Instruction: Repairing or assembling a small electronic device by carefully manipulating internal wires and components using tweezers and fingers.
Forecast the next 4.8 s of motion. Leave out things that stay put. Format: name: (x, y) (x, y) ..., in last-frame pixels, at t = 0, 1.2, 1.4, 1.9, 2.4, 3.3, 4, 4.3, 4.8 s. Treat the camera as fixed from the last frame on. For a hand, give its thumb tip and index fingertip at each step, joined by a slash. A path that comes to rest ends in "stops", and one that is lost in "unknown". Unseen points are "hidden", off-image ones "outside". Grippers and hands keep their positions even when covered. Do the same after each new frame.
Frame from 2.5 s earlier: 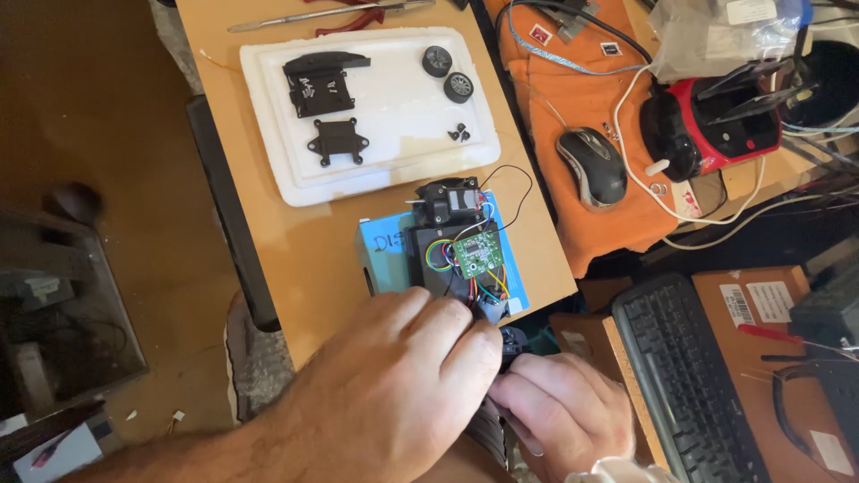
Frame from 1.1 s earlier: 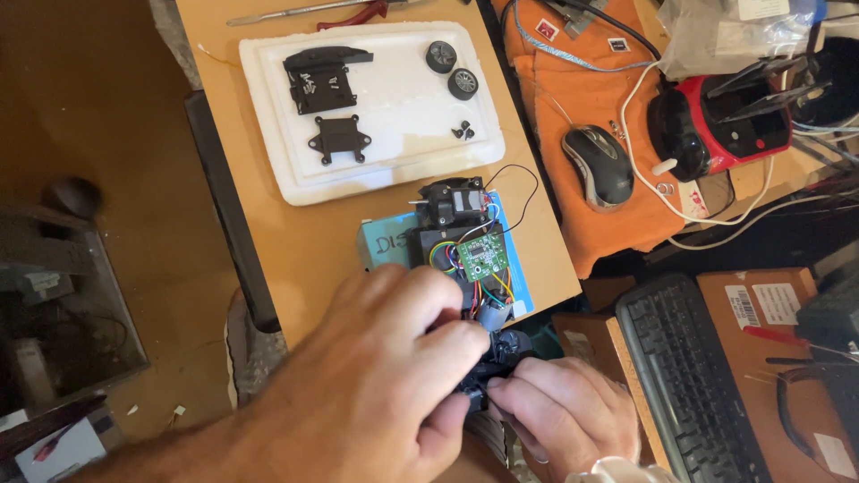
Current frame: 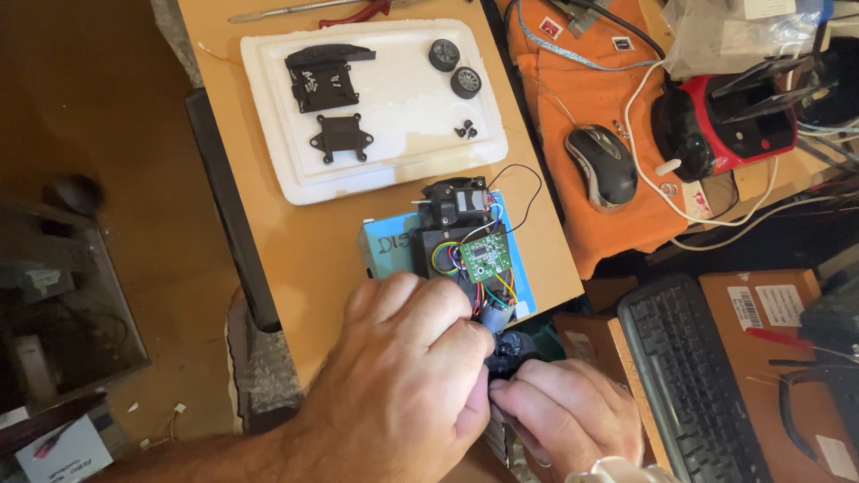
left hand: (469, 357)/(463, 366) (414, 398)/(461, 336) (421, 412)/(471, 339) (435, 440)/(479, 348) (436, 472)/(478, 386) (454, 385)/(444, 354) (450, 394)/(442, 341) (470, 420)/(446, 314) (473, 429)/(468, 345)

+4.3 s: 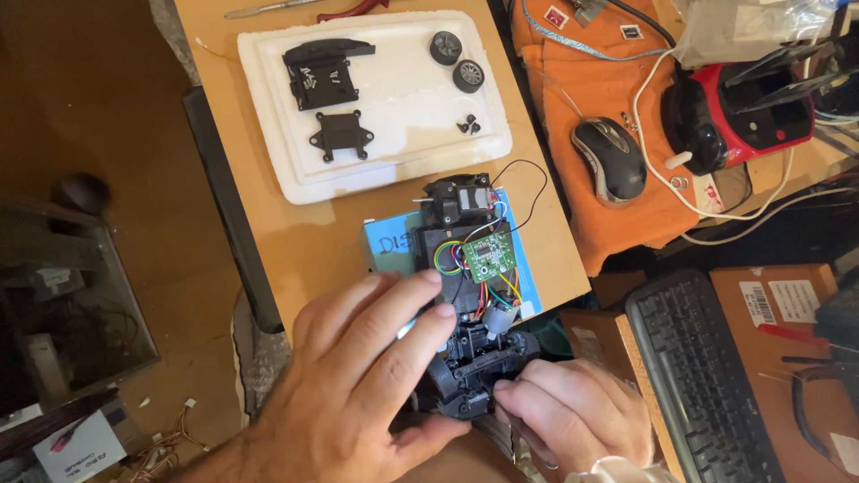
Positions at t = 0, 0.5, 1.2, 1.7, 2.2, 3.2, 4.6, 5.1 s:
black toy car chassis with circuit board: (468, 284) (468, 287) (468, 287) (467, 285) (470, 280) (476, 268) (478, 267) (467, 276)
metal tweezers: (523, 429) (532, 428) (531, 428) (531, 426) (532, 424) hidden hidden (540, 406)
left hand: (471, 422)/(445, 314) (473, 432)/(467, 345) (473, 451)/(462, 376) (456, 397)/(449, 373) (477, 426)/(469, 372) (477, 335)/(485, 358) (482, 355)/(499, 350) (474, 351)/(484, 356)
right hand: (496, 400)/(501, 385) (507, 398)/(508, 389) (510, 407)/(509, 390) (509, 403)/(509, 386) (513, 401)/(510, 386) (506, 393)/(508, 381) (508, 400)/(509, 381) (514, 382)/(511, 376)

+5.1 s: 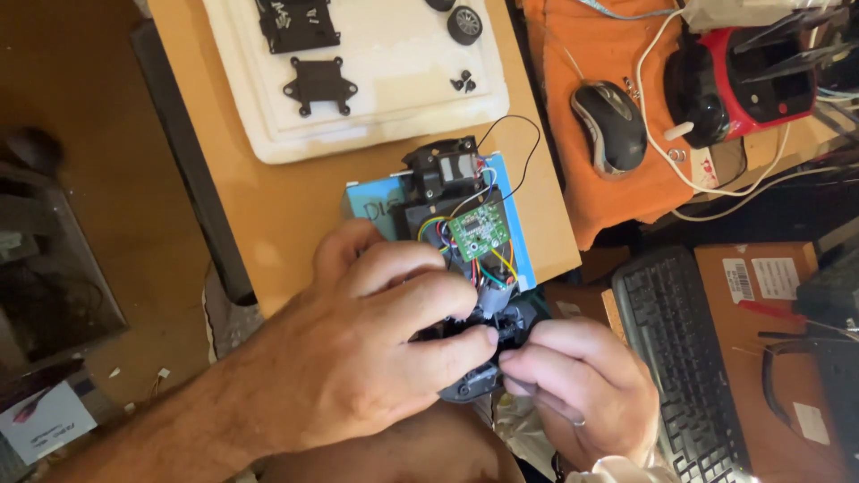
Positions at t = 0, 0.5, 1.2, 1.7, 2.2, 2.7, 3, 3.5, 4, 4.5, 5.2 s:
left hand: (470, 336)/(480, 341) (453, 375)/(484, 344) (483, 352)/(485, 351) (479, 360)/(480, 345) (463, 431)/(482, 339) (461, 436)/(474, 346) (456, 469)/(473, 354) (467, 430)/(470, 357) (448, 361)/(455, 356) (461, 366)/(455, 354) (468, 328)/(468, 347)

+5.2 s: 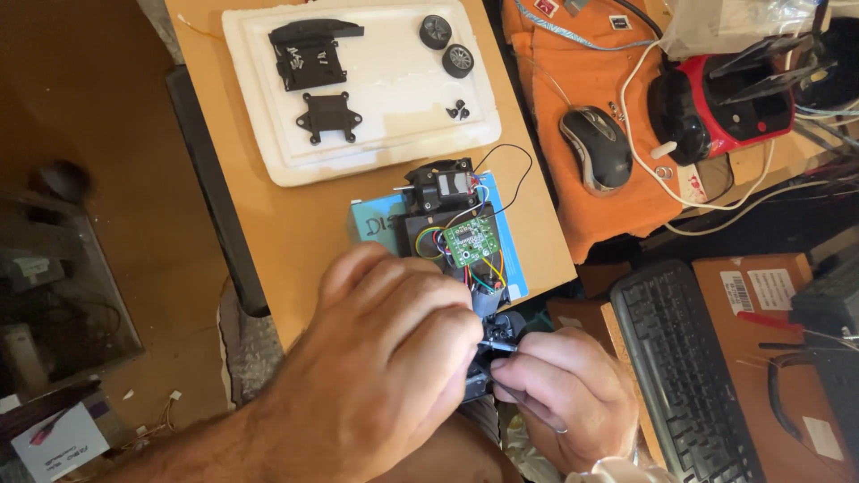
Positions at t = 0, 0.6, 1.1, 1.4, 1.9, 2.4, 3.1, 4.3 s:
small black plastic bar: (494, 345) (461, 326) (446, 337) (447, 346) (478, 354) (484, 345) (477, 346) (481, 357)
left hand: (456, 321)/(457, 338) (415, 366)/(441, 351) (420, 344)/(424, 355) (401, 350)/(407, 379) (448, 363)/(459, 361) (468, 359)/(474, 336) (437, 340)/(451, 357) (441, 360)/(451, 379)
right hand: (498, 370)/(500, 367) (493, 371)/(499, 364) (494, 371)/(500, 364) (494, 373)/(498, 362) (496, 373)/(499, 361) (494, 372)/(501, 361) (495, 376)/(500, 364) (493, 393)/(504, 380)

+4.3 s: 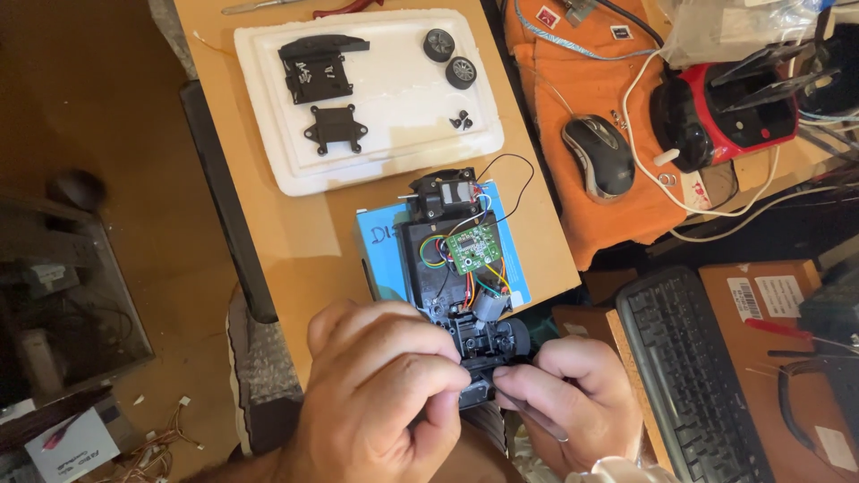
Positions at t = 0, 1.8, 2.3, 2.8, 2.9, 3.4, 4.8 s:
metal tweezers: (519, 404) (511, 396) (514, 399) (518, 396) (520, 397) (519, 403) (536, 413)
small black plastic bar: (481, 362) hidden hidden (434, 430) hidden hidden hidden
right hand: (497, 400)/(507, 386) (497, 384)/(512, 383) (494, 385)/(501, 366) (498, 387)/(500, 367) (504, 381)/(518, 380) (498, 375)/(529, 399) (531, 380)/(552, 377)

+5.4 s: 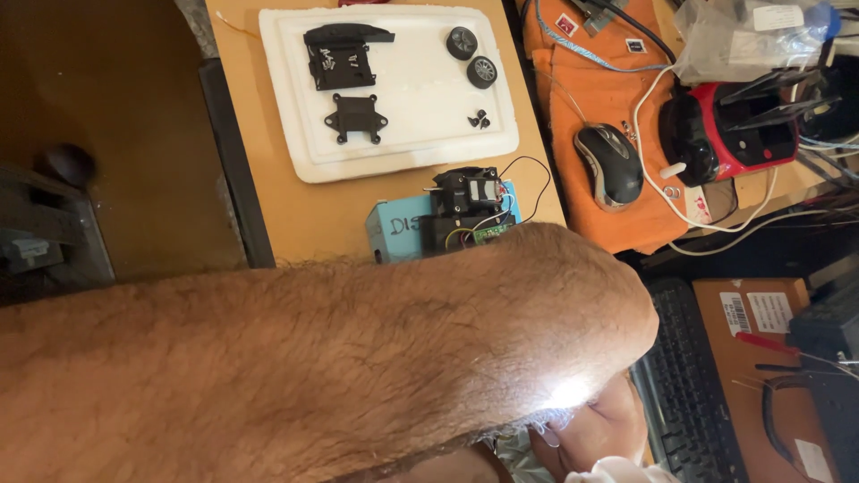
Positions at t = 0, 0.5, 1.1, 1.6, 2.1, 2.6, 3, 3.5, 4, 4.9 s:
metal tweezers: (530, 423) (525, 428) (516, 414) (520, 416) (512, 410) (514, 404) (526, 406) (548, 401) (556, 395) (559, 390)
small black plastic bar: hidden hidden hidden hidden hidden (445, 348) (420, 398) (421, 379) hidden hidden
left hand: (551, 339)/(532, 341) (538, 349)/(496, 370) (480, 369)/(454, 373) (480, 366)/(458, 384) (475, 335)/(463, 356) (413, 335)/(422, 331) (392, 371)/(402, 391) (393, 350)/(411, 387) (369, 354)/(386, 385) (367, 357)/(375, 378)

